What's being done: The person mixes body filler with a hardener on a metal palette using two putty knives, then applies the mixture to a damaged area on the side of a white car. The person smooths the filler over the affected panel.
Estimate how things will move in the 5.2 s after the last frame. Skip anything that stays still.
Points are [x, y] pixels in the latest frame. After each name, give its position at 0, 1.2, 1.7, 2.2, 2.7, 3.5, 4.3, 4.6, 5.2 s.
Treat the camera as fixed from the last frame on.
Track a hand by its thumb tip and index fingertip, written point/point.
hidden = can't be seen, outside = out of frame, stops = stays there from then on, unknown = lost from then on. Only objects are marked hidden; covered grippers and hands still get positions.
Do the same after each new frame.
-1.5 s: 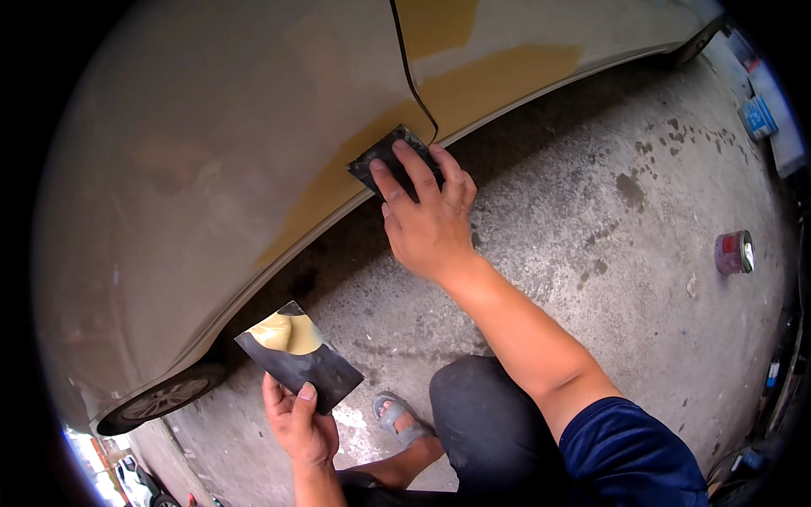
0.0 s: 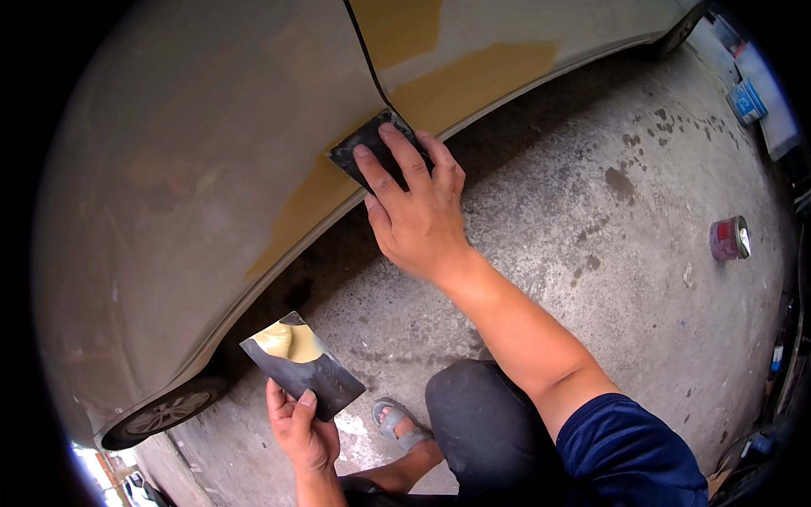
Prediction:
dark flat putty spreader: [378, 153] [404, 171] [378, 353] [361, 150] [385, 199] [395, 180] [409, 172] [376, 352] [450, 152]
right hand: [382, 197]/[365, 157] [402, 203]/[391, 171] [399, 389]/[367, 365] [375, 194]/[345, 159] [391, 226]/[367, 198] [395, 214]/[378, 181] [407, 207]/[394, 172] [406, 368]/[373, 331] [469, 170]/[452, 138]

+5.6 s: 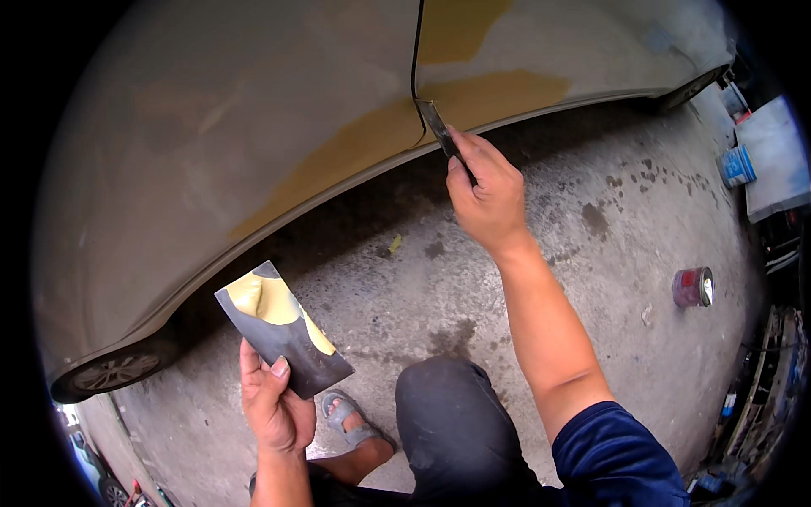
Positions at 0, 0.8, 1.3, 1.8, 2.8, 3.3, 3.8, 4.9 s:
metal palette with yellow filler: [283, 330] [288, 330] [294, 322] [282, 311] [414, 319] [406, 263] [327, 284] [320, 279]
dark flat putty spreader: [446, 141] [446, 169] [355, 345] [411, 347] [526, 245] [469, 259] [486, 128] [464, 116]
left hand: [281, 366]/[260, 316] [286, 365]/[266, 317] [301, 358]/[277, 310] [303, 374]/[257, 316] [404, 353]/[391, 297] [396, 309]/[380, 256] [319, 313]/[305, 273] [310, 303]/[300, 268]
right hand: [460, 161]/[452, 131] [458, 186]/[451, 161] [387, 363]/[357, 329] [437, 349]/[420, 313] [534, 288]/[525, 244] [474, 307]/[478, 268] [473, 161]/[485, 122] [452, 147]/[451, 109]

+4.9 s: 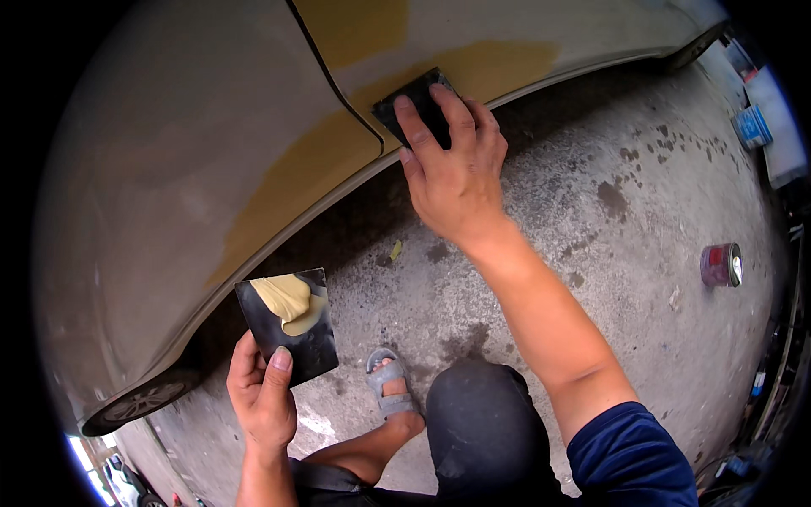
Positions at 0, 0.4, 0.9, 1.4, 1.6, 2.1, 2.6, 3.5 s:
dark flat putty spreader: [422, 113] [410, 108] [404, 103] [400, 108] [409, 119] [419, 124] [428, 140] [421, 145]
right hand: [417, 153]/[402, 109] [411, 154]/[394, 110] [406, 149]/[385, 103] [399, 152]/[380, 110] [408, 161]/[390, 116] [421, 162]/[399, 125] [427, 172]/[410, 138] [419, 177]/[405, 142]

